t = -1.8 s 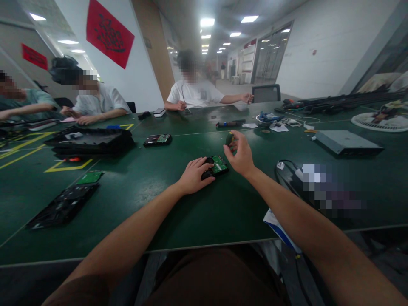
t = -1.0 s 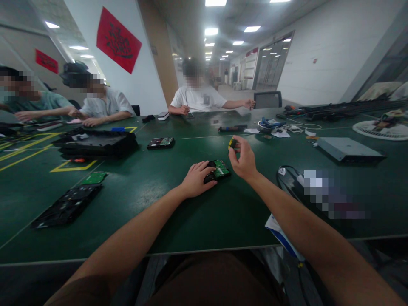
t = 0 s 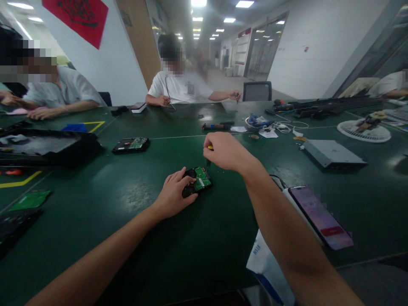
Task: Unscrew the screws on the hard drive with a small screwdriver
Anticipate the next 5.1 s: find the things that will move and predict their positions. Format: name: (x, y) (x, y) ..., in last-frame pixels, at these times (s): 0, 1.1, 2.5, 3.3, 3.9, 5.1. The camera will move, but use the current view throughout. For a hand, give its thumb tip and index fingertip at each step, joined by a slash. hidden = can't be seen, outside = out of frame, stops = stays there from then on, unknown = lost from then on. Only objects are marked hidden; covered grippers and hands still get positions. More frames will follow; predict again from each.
right hand: (208, 149)/(207, 151) (211, 158)/(206, 156) (206, 152)/(203, 148) (207, 153)/(206, 150) (207, 145)/(203, 151) (202, 140)/(200, 147)

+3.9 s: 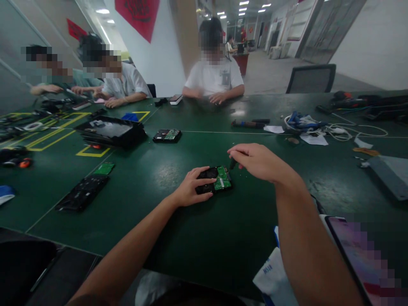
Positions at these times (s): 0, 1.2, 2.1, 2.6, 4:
left hand: (210, 193)/(216, 179) (211, 191)/(215, 177) (218, 188)/(217, 177) (214, 182)/(216, 177) (215, 183)/(217, 175)
right hand: (231, 150)/(226, 156) (227, 145)/(224, 151) (224, 152)/(222, 158) (225, 150)/(227, 153) (230, 161)/(228, 157)

